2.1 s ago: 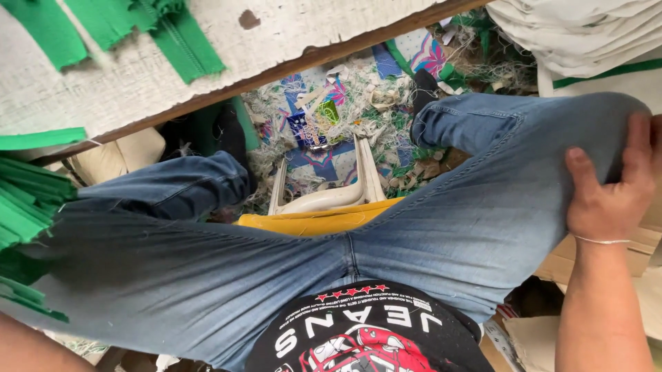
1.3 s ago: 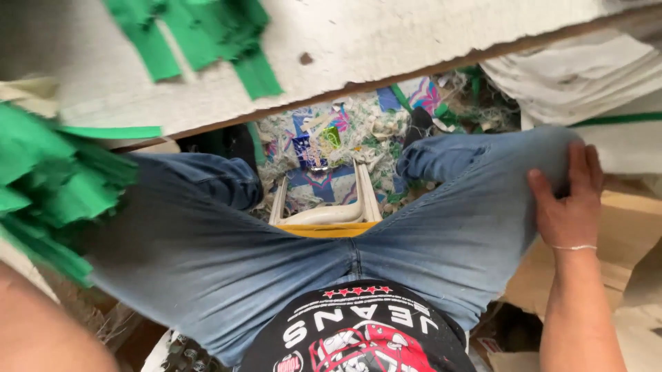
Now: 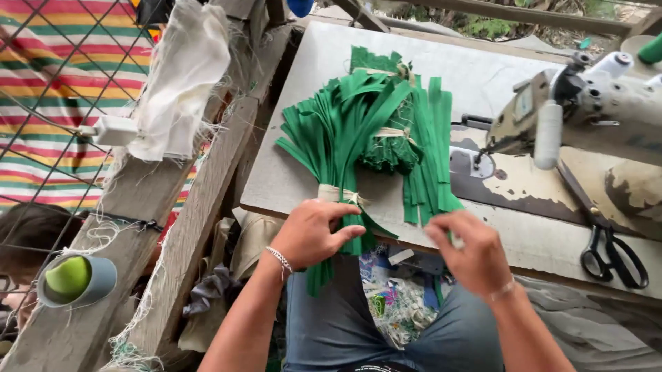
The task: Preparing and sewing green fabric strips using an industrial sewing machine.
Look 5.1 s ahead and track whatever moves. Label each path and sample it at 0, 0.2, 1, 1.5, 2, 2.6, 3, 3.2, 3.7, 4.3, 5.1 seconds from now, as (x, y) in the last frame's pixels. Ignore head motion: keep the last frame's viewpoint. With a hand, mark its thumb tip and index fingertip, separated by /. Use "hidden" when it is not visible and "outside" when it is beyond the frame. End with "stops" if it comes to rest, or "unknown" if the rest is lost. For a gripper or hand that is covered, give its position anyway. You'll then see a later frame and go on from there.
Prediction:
bundle of green zippers with one cream tie: (336, 165) (335, 158) (306, 148) outside (177, 71) (169, 74) stops
frayed green fabric stack with two cream ties: (385, 112) (385, 112) (385, 112) (385, 112) (385, 112) (385, 112) (385, 112) (385, 112) (385, 112) (385, 112) (376, 94)
loose pile of green zippers: (429, 155) (429, 155) (429, 155) (429, 155) (429, 155) (429, 155) (429, 155) (429, 155) (418, 158) (396, 156) (396, 156)
single narrow green zipper: hidden hidden hidden hidden hidden (184, 27) outside (495, 57) (424, 163) (408, 162) (408, 162)
left hand: (360, 227)/(358, 209) (358, 170)/(327, 148) (296, 148)/(296, 115) outside (180, 91)/(164, 37) (138, 36)/(137, 27) outside (423, 99)/(431, 77) (383, 189)/(387, 160) (370, 188)/(374, 152) (369, 119)/(374, 106)
right hand: (427, 229)/(430, 227) (431, 178)/(442, 175) (420, 191)/(433, 168) (420, 193)/(432, 170) (420, 193)/(432, 170) (421, 196)/(433, 171) (425, 192)/(434, 171) (427, 191)/(435, 169) (392, 213)/(405, 192) (455, 223)/(459, 209) (353, 151)/(361, 150)

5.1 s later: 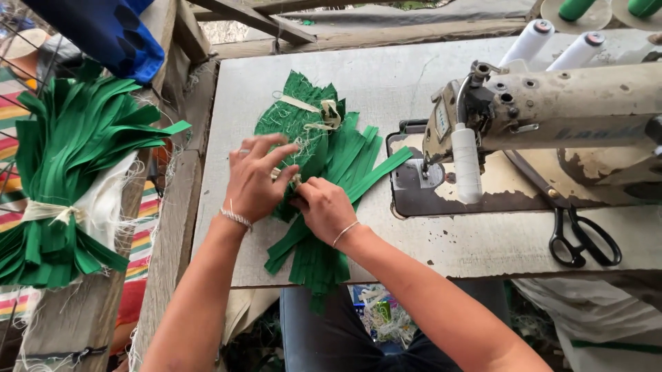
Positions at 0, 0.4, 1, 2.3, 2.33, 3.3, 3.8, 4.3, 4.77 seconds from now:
frayed green fabric stack with two cream ties: (295, 139) (289, 137) (281, 132) (273, 123) stops
single narrow green zipper: (357, 191) (357, 191) (357, 191) (357, 191) (362, 187) (421, 248) (418, 259) (424, 247) (431, 242)
wide green fabric strip: hidden hidden hidden (473, 235) (471, 235) (517, 271) (508, 261) (502, 258) (501, 262)
left hand: (296, 167)/(298, 152) (300, 152)/(304, 138) (309, 151)/(295, 125) (358, 192)/(355, 178) (362, 201)/(358, 183) (407, 251)/(435, 246) (427, 254)/(421, 223) (435, 254)/(425, 224) (440, 251)/(436, 224)
right hand: (293, 199)/(302, 196) (299, 198)/(304, 205) (306, 196)/(307, 198) (526, 233)/(533, 219) (523, 232)/(531, 216) (517, 246)/(515, 244) (511, 241)/(506, 237) (506, 231)/(505, 232) (508, 237)/(508, 237)

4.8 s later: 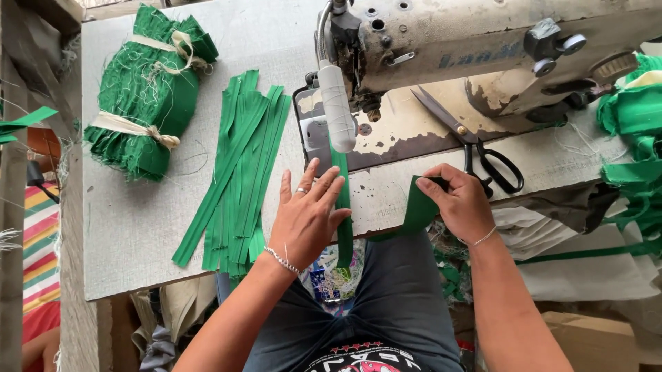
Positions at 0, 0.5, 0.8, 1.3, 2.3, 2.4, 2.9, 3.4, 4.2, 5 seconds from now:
single narrow green zipper: (342, 202) (334, 189) stops
wide green fabric strip: (418, 209) (407, 215) (389, 231) (388, 244) hidden hidden hidden hidden (368, 261) (368, 222)
right hand: (421, 183)/(423, 182) (413, 193)/(411, 186) (408, 222)/(400, 215) (402, 238)/(399, 234) unknown

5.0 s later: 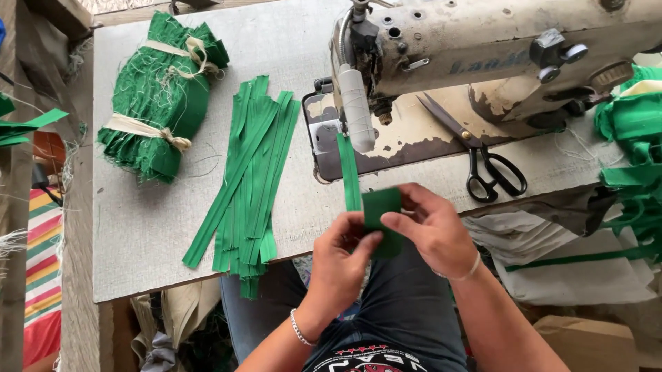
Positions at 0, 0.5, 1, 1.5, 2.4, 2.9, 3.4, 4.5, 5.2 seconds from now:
single narrow green zipper: (351, 186) (349, 190) (352, 199) (352, 202) (349, 204) (351, 209) (357, 199) (378, 204) (384, 212)
wide green fabric strip: (383, 219) (367, 203) (378, 197) (375, 198) (368, 199) (359, 204) (392, 198) (391, 205) (396, 233)
left hand: (380, 234)/(378, 225) (348, 181)/(347, 163) (354, 202)/(351, 183) (357, 211)/(351, 186) (357, 212)/(355, 187) (343, 196)/(348, 191) (351, 180)/(339, 161) (378, 198)/(392, 198) (384, 217)/(394, 205)
right hand: (387, 219)/(384, 200) (369, 195)/(381, 161) (379, 184)/(376, 170) (375, 188)/(370, 171) (363, 179)/(372, 167) (355, 181)/(355, 151) (387, 173)/(390, 172) (384, 211)/(390, 199) (402, 205)/(407, 203)

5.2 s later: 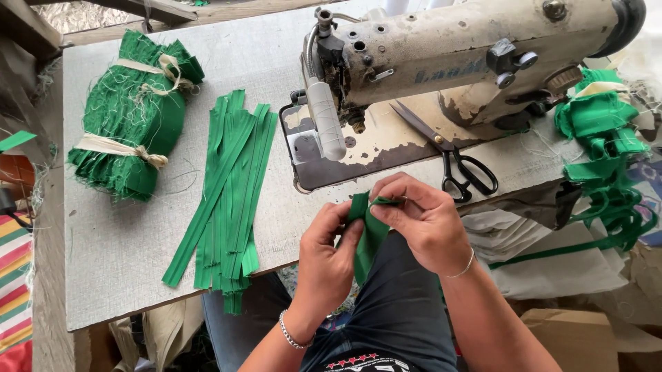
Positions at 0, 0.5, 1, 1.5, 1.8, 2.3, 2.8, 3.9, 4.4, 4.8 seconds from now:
single narrow green zipper: (357, 217) (353, 236) (355, 247) (351, 265) (354, 270) (342, 284) (338, 217) (329, 205) (330, 202) (333, 201)
wide green fabric strip: (372, 238) (370, 241) (370, 247) (364, 251) (367, 251) (360, 242) (348, 227) (355, 211) stops
left hand: (360, 222)/(369, 210) (355, 222)/(359, 215) (371, 235)/(366, 222) (363, 231)/(365, 229) (363, 228)/(368, 229) (373, 238)/(360, 219) (338, 191)/(340, 194) (334, 194)/(330, 168) (333, 192)/(328, 168) (333, 186)/(325, 159)
right hand: (377, 210)/(381, 207) (371, 224)/(372, 221) (370, 223)/(378, 222) (377, 226)/(370, 214) (375, 222)/(376, 224) (373, 201)/(371, 203) (333, 164)/(342, 163) (329, 163)/(337, 156) (332, 178)/(336, 166) (336, 173)/(340, 164)

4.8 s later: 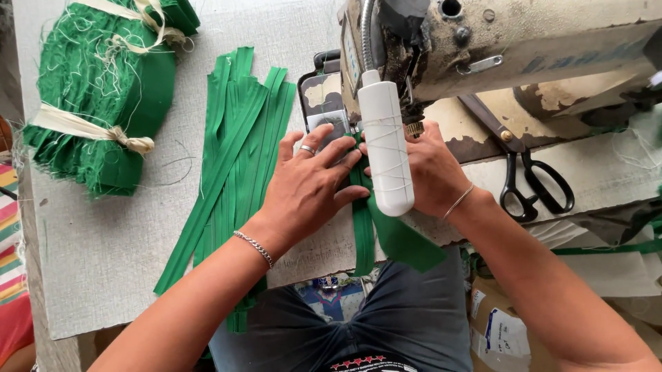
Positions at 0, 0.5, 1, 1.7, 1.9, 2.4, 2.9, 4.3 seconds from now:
single narrow green zipper: (362, 209) (363, 214) (368, 249) (372, 257) (372, 255) (372, 253) (369, 246) (369, 226)
wide green fabric strip: (395, 227) (408, 243) (419, 244) (412, 233) (410, 232) (408, 231) (414, 236) (401, 221)
left hand: (364, 192)/(357, 155) (364, 188)/(356, 152) (357, 181)/(353, 156) (347, 166)/(346, 155) (346, 167)/(345, 155) (339, 168)/(345, 153) (350, 177)/(355, 151) (339, 165)/(345, 158)
right hand: (369, 173)/(375, 160) (383, 164)/(391, 162) (384, 156)/(387, 159) (382, 149)/(370, 140) (380, 149)/(368, 139) (373, 148)/(364, 138) (376, 153)/(383, 153) (367, 153)/(357, 132)

